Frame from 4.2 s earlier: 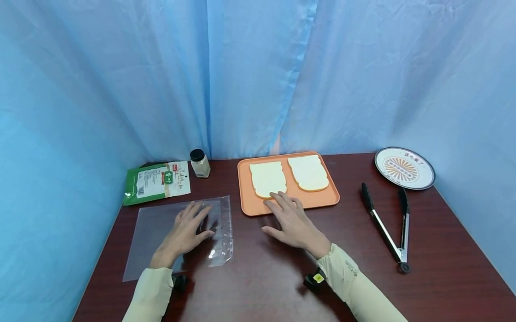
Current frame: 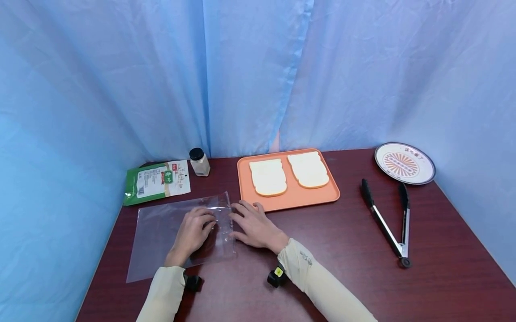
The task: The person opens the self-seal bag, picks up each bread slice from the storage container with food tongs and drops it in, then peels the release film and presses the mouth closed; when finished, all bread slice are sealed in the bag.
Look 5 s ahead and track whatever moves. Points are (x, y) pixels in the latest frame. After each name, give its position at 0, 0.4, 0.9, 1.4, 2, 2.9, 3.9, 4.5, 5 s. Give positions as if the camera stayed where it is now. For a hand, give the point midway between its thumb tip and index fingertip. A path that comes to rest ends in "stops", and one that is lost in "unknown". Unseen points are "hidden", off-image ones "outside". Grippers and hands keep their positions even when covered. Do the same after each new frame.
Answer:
black-tipped metal food tongs: (392, 224) (392, 224) (392, 224) (392, 224) (392, 223) (392, 223) (388, 216) (368, 215) (345, 216)
right hand: (234, 223) (264, 213) (323, 206) (370, 205) (396, 209) (394, 211) (389, 207) (369, 204) (346, 204)

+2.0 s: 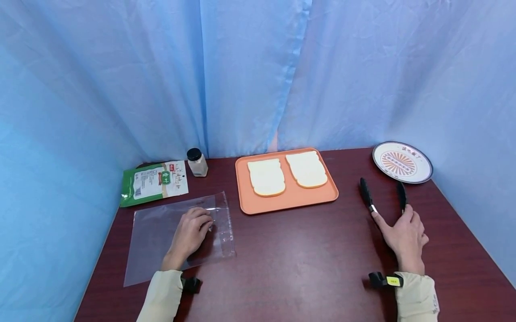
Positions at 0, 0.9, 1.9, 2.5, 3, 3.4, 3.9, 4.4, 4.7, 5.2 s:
black-tipped metal food tongs: (390, 222) (390, 222) (386, 215) (367, 215) (344, 216) (334, 212) (329, 209) (329, 208) (330, 207) (333, 206)
right hand: (394, 208) (392, 211) (388, 207) (367, 204) (345, 204) (335, 201) stops

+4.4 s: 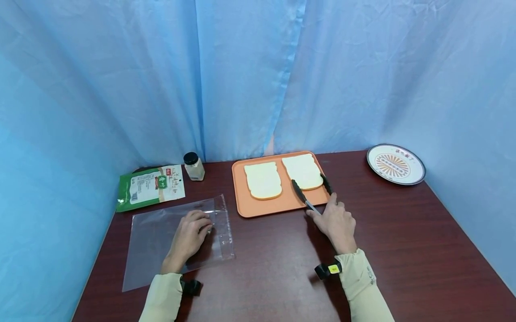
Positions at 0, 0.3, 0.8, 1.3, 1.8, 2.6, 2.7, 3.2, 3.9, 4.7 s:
black-tipped metal food tongs: (325, 209) (326, 209) (329, 207) (330, 208) (331, 215) (306, 231) (304, 233) (294, 236) (284, 236) (280, 232)
white bread slice: (302, 172) (302, 171) (303, 170) (300, 171) (294, 177) (257, 208) (254, 211) (242, 224) (235, 230) (231, 231)
right hand: (325, 202) (327, 201) (329, 202) (332, 206) (334, 213) (311, 230) (310, 232) (300, 237) (291, 236) (288, 232)

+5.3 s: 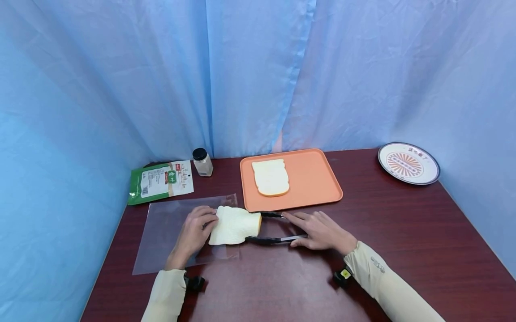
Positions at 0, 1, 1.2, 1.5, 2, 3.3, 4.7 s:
black-tipped metal food tongs: (282, 227) (277, 227) (275, 227) (275, 229) (275, 229) (272, 230) (262, 231)
white bread slice: (234, 225) (229, 226) (227, 227) (228, 228) (229, 228) (225, 230) (215, 231)
right hand: (289, 228) (284, 228) (283, 228) (282, 229) (282, 229) (280, 230) (269, 231)

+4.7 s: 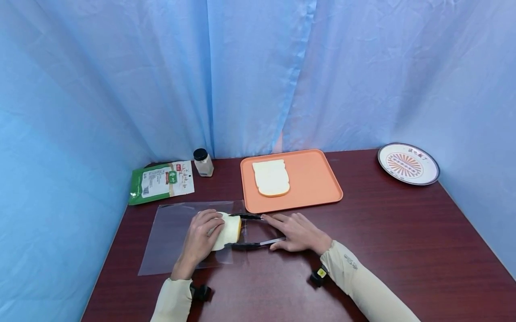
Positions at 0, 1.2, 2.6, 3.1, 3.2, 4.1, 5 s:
black-tipped metal food tongs: (262, 231) (255, 231) (254, 231) (251, 232) (250, 232) (247, 232) (245, 232)
white bread slice: (216, 231) (210, 231) (208, 230) (205, 233) (204, 234) (202, 232) (200, 233)
right hand: (269, 231) (261, 231) (261, 231) (258, 232) (258, 232) (254, 231) (252, 232)

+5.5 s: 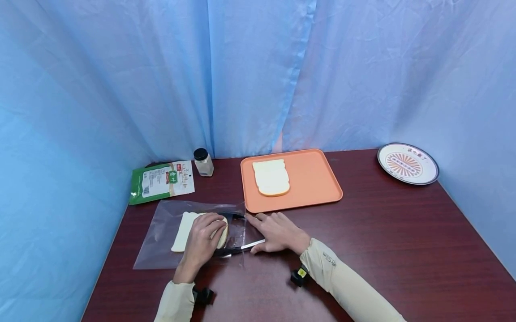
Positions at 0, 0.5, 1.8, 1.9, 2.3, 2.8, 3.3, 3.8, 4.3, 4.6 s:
black-tipped metal food tongs: (245, 232) (250, 228) (294, 211) (295, 209) (292, 212) (289, 212) (286, 210) (285, 210) (287, 209) (289, 209)
right hand: (252, 232) (255, 229) (297, 211) (299, 211) (297, 212) (294, 212) stops

